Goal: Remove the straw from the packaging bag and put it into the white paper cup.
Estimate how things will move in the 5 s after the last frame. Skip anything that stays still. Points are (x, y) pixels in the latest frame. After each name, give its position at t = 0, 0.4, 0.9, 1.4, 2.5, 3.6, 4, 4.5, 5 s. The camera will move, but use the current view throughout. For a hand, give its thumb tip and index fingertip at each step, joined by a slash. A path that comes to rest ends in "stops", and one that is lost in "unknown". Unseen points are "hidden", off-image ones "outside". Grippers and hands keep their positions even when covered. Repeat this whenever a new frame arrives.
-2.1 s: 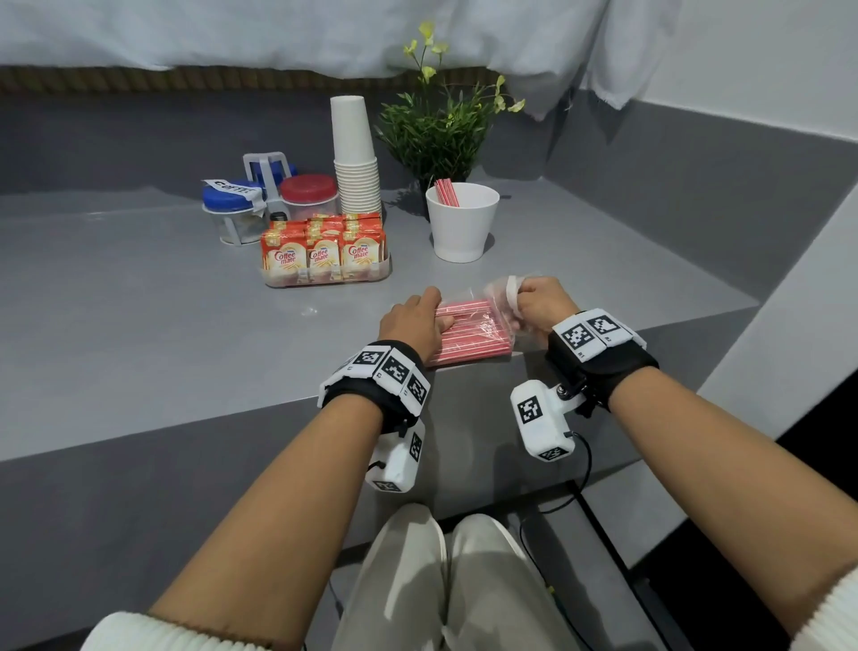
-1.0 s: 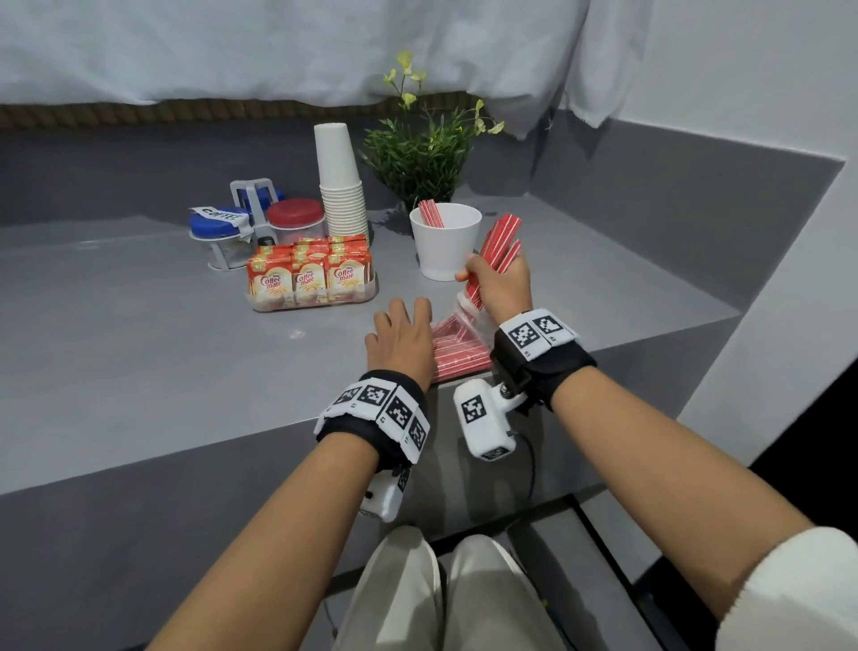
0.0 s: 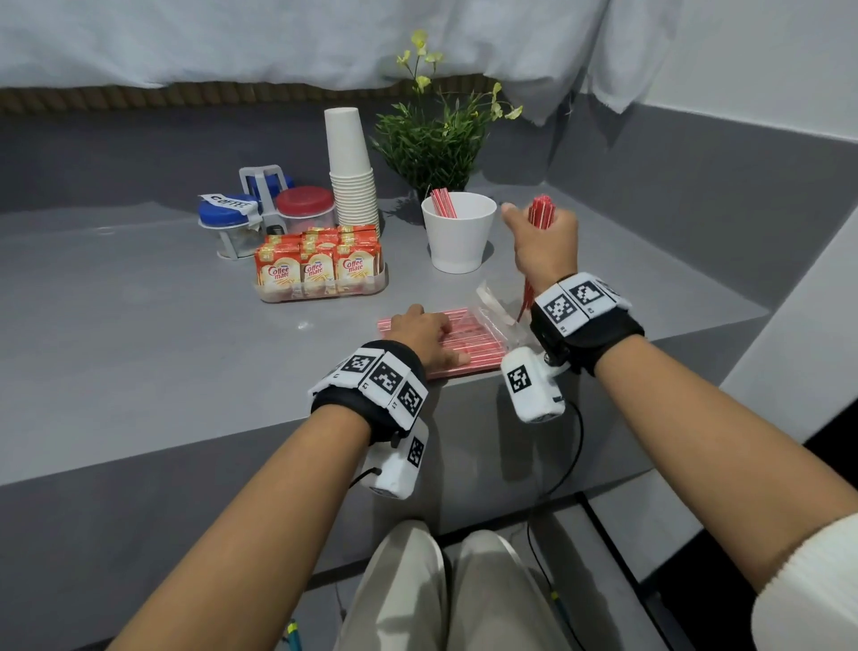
bunch of red striped straws: (536, 248) (523, 280) (514, 189) (471, 128) (437, 206) hidden hidden hidden hidden
left hand: (467, 356)/(450, 329) (467, 352)/(450, 326) (445, 251)/(427, 246) (432, 178)/(423, 187) (427, 193)/(430, 179) (414, 164)/(420, 165) (447, 269)/(444, 270) (475, 349)/(459, 320) (471, 340)/(446, 319)
right hand: (504, 208)/(521, 230) (486, 270)/(502, 288) (476, 165)/(500, 194) (442, 105)/(457, 145) (430, 221)/(433, 215) (501, 173)/(492, 177) (516, 264)/(519, 273) (517, 336)/(494, 326) (516, 338)/(497, 328)

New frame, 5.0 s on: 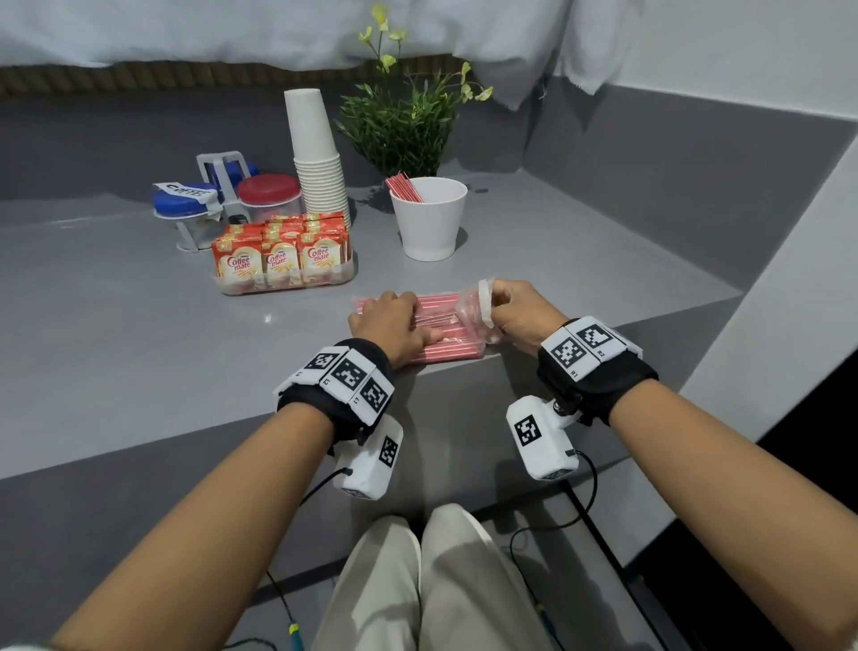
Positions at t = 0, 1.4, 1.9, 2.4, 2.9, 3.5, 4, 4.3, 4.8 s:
bunch of red striped straws: hidden hidden (473, 271) (491, 252) (504, 257) (482, 187) (435, 114) (427, 157) (413, 179)
left hand: (440, 328)/(415, 307) (426, 313)/(409, 304) (419, 308)/(403, 305) (422, 312)/(413, 296) (435, 324)/(432, 295) (430, 293)/(422, 277) (394, 167)/(381, 179) (396, 181)/(385, 177) (371, 161)/(381, 165)
right hand: (488, 325)/(467, 314) (478, 289)/(484, 292) (468, 270)/(468, 269) (462, 252)/(459, 264) (478, 227)/(487, 248) (450, 160)/(465, 195) (411, 83)/(419, 128) (409, 141)/(413, 175) (391, 189)/(412, 198)

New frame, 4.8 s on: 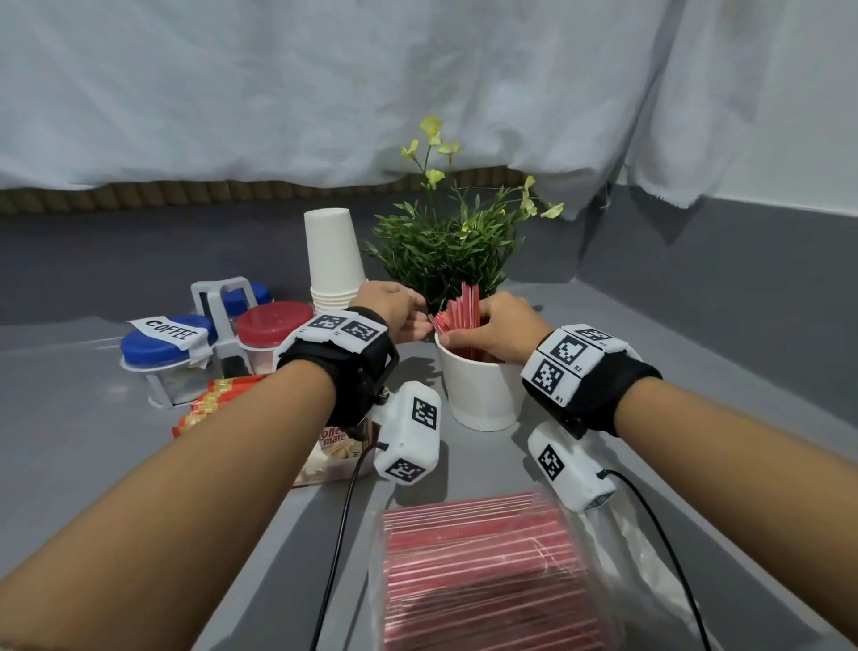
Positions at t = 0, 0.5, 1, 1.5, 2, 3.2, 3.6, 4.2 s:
clear plastic bag of red straws: (493, 570) (493, 570) (493, 570) (493, 570) (535, 570) (521, 590) (526, 590) (529, 590)
left hand: (410, 297)/(425, 305) (447, 328)/(438, 303) (445, 325)/(419, 302) (456, 438)/(444, 434) (519, 605)/(498, 536) (505, 586)/(471, 521) (506, 583)/(470, 535) (498, 567)/(467, 545)
right hand: (437, 335)/(465, 346) (480, 316)/(475, 317) (472, 321)/(465, 318) (561, 374)/(551, 383) (621, 534)/(609, 554) (552, 562)/(548, 566) (580, 528)/(580, 561) (557, 493)/(585, 528)

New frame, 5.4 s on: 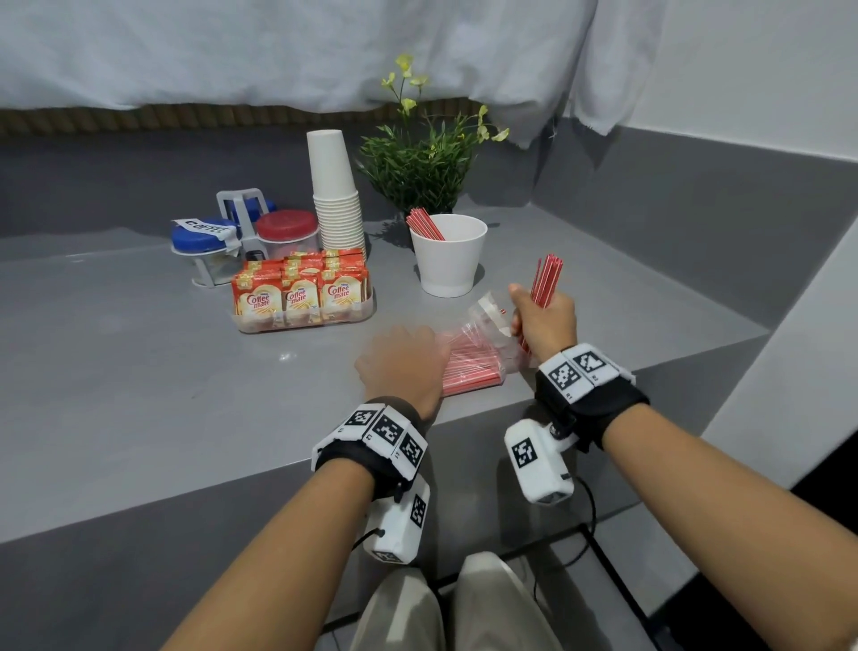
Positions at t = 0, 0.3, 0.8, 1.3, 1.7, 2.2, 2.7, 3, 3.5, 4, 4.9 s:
bunch of red striped straws: (538, 303) (525, 303) (514, 283) (534, 303) (525, 260) (477, 157) (445, 204) (432, 218) (430, 229) (426, 229) hidden
left hand: (439, 341)/(427, 345) (438, 341)/(424, 346) (444, 345)/(432, 343) (446, 353)/(435, 327) (451, 331)/(430, 321) (415, 188)/(414, 205) (416, 227)/(410, 219) (401, 207)/(406, 209) (411, 217)/(411, 211) (414, 222)/(406, 213) (451, 320)/(438, 322)
right hand: (513, 283)/(517, 306) (500, 299)/(491, 321) (485, 278)/(483, 271) (509, 266)/(515, 285) (494, 244)/(506, 273) (451, 145)/(455, 175) (425, 208)/(431, 228) (413, 221)/(429, 230) (435, 225)/(435, 218) (435, 222)/(419, 213) (516, 301)/(508, 310)

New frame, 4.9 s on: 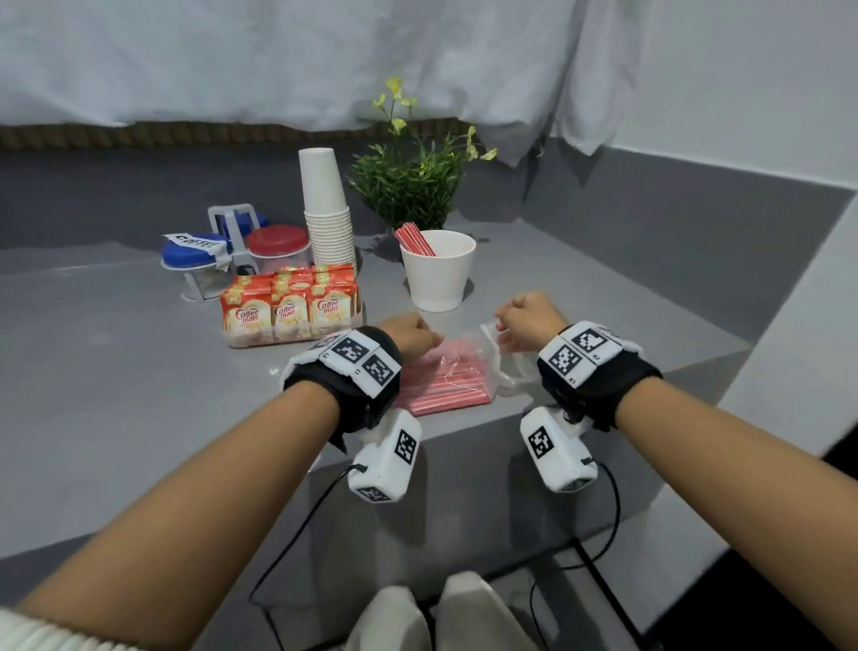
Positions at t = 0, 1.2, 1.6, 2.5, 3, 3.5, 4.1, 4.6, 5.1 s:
bunch of red striped straws: hidden hidden hidden (487, 342) (486, 310) (503, 319) (484, 342) (498, 308) (489, 297)
left hand: (439, 335)/(426, 337) (434, 378)/(413, 357) (434, 377)/(409, 359) (433, 379)/(411, 363) (440, 368)/(426, 360) (430, 370)/(422, 359) (430, 363)/(424, 361) stops
right hand: (504, 317)/(496, 325) (473, 368)/(465, 364) (476, 356)/(464, 356) (499, 313)/(508, 321) (477, 280)/(477, 301) (481, 322)/(487, 344) (470, 363)/(464, 369) (457, 310)/(470, 318) (449, 298)/(455, 310)

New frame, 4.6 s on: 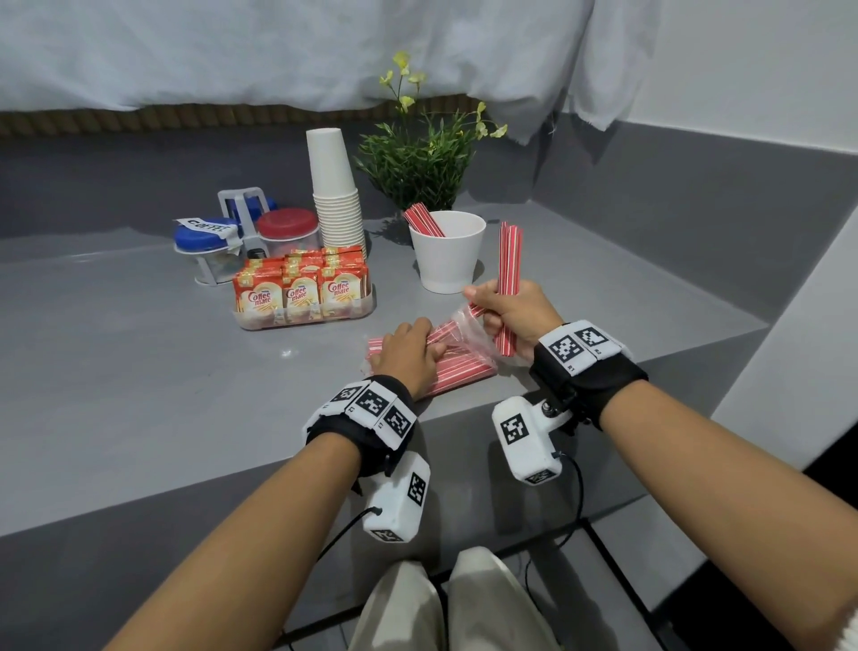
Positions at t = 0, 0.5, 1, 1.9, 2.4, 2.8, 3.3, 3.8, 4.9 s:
bunch of red striped straws: (508, 287) (499, 276) (512, 285) (491, 178) (449, 200) (433, 220) (430, 222) (432, 224) hidden
left hand: (439, 341)/(430, 341) (438, 339)/(433, 343) (451, 361)/(439, 326) (424, 214)/(408, 226) (420, 214)/(410, 207) (403, 192)/(415, 200) (418, 218)/(414, 205) (415, 213)/(418, 189) (449, 304)/(440, 302)
right hand: (467, 290)/(480, 297) (458, 277)/(465, 289) (479, 261)/(489, 277) (464, 149)/(467, 188) (426, 193)/(436, 213) (413, 228)/(432, 228) (441, 220)/(441, 214) (435, 226)/(431, 213) (505, 290)/(507, 297)

